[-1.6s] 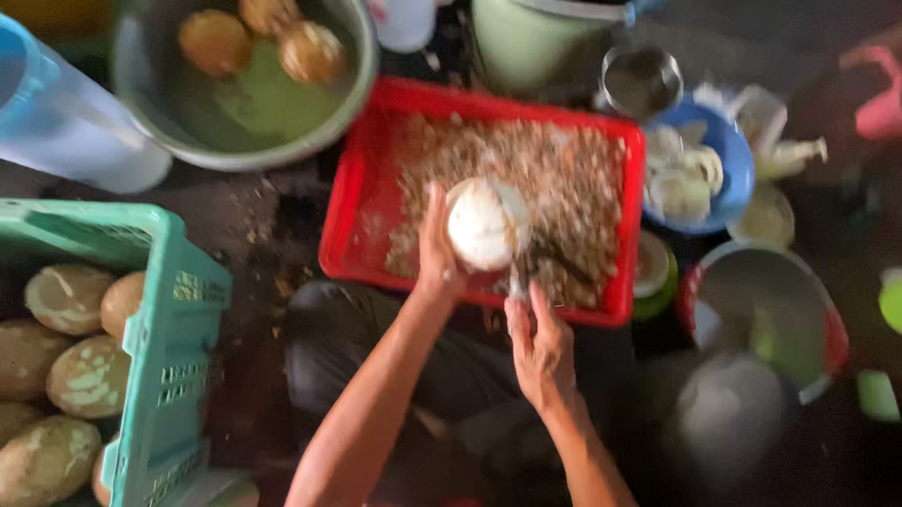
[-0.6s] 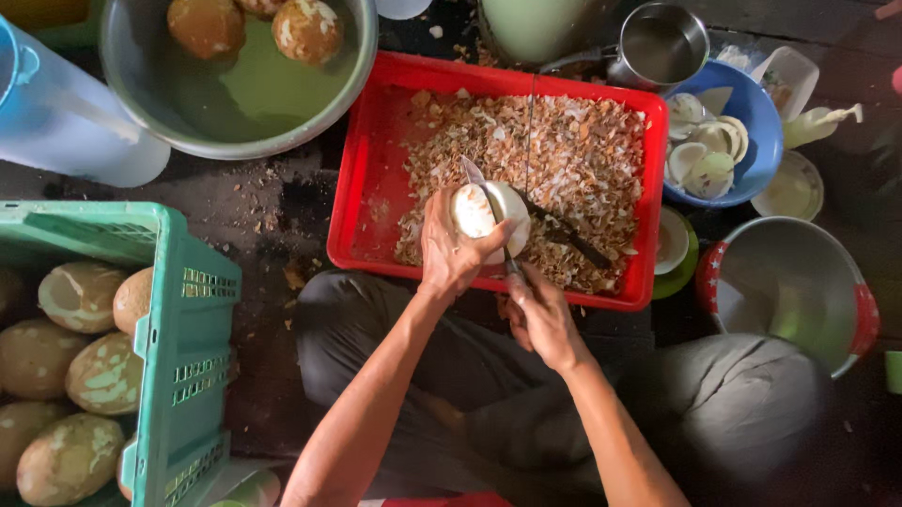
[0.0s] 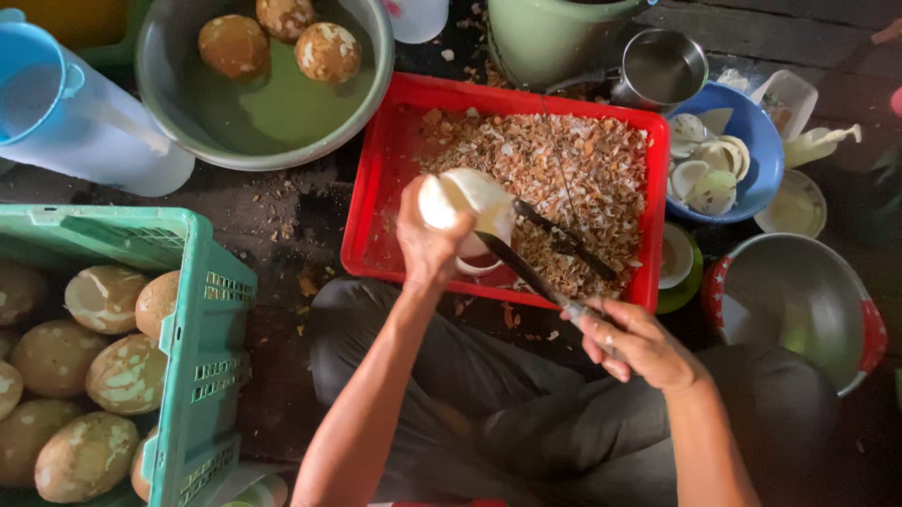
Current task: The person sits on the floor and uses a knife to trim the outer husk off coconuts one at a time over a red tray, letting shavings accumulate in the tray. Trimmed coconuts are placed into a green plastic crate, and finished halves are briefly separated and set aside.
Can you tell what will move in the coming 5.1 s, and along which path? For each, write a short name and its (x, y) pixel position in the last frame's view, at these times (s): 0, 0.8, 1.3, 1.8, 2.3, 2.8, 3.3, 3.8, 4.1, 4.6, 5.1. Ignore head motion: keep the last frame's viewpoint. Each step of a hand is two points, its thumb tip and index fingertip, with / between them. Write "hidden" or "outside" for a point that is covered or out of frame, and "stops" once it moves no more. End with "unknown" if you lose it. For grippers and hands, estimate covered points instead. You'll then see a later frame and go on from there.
peeled white coconut flesh: (467, 210) (509, 242) (500, 270) (425, 224) (484, 230) (472, 207) (489, 248) (489, 248) (489, 248) (456, 245) (501, 222)
white coconut half: hidden hidden (562, 250) (588, 234) (531, 253) (509, 259) (524, 234) (586, 220) (551, 223) (723, 158) (728, 173)
large dark-bladed knife: (533, 277) (524, 246) (517, 221) stops
left hand: (470, 212)/(432, 177) (515, 254)/(486, 201) (488, 294)/(501, 229) (420, 233)/(403, 186) (486, 238)/(478, 175) (496, 236)/(496, 224) (459, 196)/(453, 201) (434, 175)/(442, 180) (515, 204)/(505, 192) (433, 230)/(422, 214) (473, 225)/(465, 213)
right hand: (589, 317)/(572, 320) (522, 256)/(524, 201) (565, 237)/(557, 214) (602, 230)/(596, 217) (549, 233)/(544, 210) (529, 234)/(519, 223) (551, 234)/(542, 224) (601, 206)/(615, 176) (556, 210)/(543, 186) (775, 161)/(772, 164) (501, 219)/(505, 196)

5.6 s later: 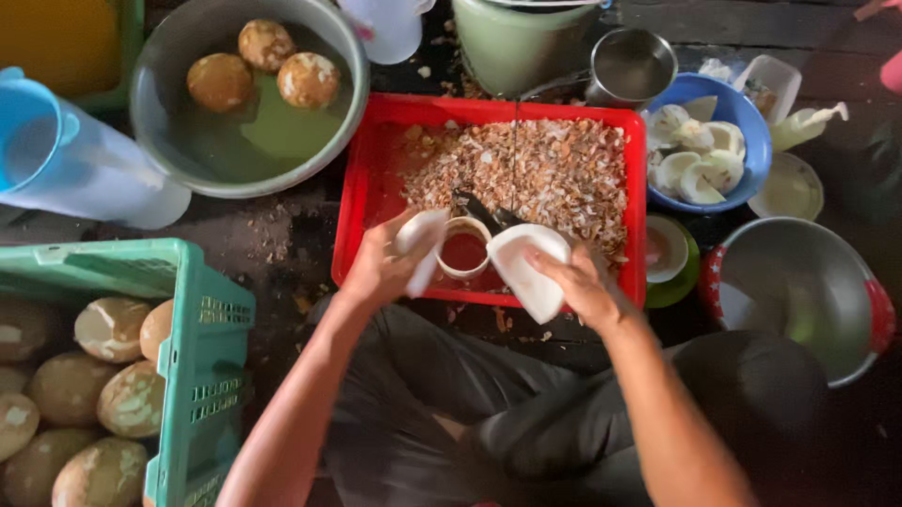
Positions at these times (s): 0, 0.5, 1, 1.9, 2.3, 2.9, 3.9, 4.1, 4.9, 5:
peeled white coconut flesh: (524, 268) (674, 171) (688, 157) stops
large dark-bladed knife: (476, 211) (476, 211) (476, 211) (476, 211) (476, 211) (476, 211) (476, 211) (497, 236) (511, 210) (500, 211)
brown coconut with white patches: (220, 82) (220, 82) (225, 94) (281, 126) (353, 148) (469, 232) (444, 239) stops
black-handled peeler: (510, 220) (510, 220) (510, 220) (510, 220) (510, 220) (539, 237) (560, 193) (563, 200) stops
left hand: (441, 238)/(443, 224) (394, 148)/(375, 139) (266, 135)/(208, 65) (280, 99)/(261, 104) (341, 127)/(340, 118) (486, 273)/(442, 194) (460, 276)/(425, 203) (463, 274)/(427, 203) (473, 268)/(434, 193) (479, 255)/(453, 199)
right hand: (528, 252)/(516, 240) (689, 170)/(674, 155) (761, 177)/(754, 165) (656, 193)/(639, 186) (565, 218)/(552, 211) (540, 262)/(554, 241) (567, 229)/(578, 195) (527, 259)/(538, 236) (550, 246)/(537, 248) (540, 245)/(523, 242)

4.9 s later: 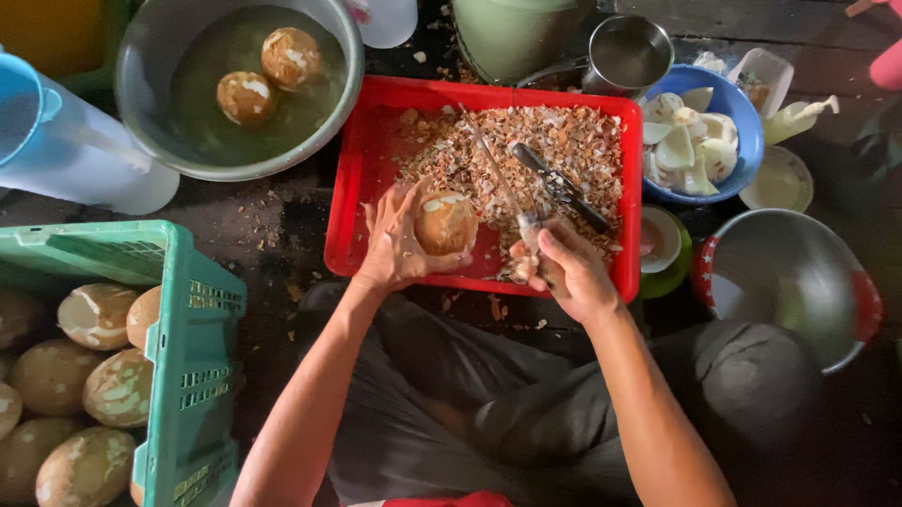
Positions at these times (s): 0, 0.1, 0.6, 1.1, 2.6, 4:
large dark-bladed knife: (510, 194) (498, 195) (438, 153) (471, 172) (451, 236) (432, 230)
left hand: (469, 257)/(429, 180) (475, 243)/(449, 186) (432, 145)/(425, 168) (465, 201)/(464, 172) (467, 249)/(440, 197) (469, 254)/(426, 194)
right hand: (546, 235)/(533, 237) (536, 234)/(519, 231) (533, 220)/(522, 217) (490, 234)/(504, 192) (492, 258)/(500, 242) (487, 256)/(494, 247)

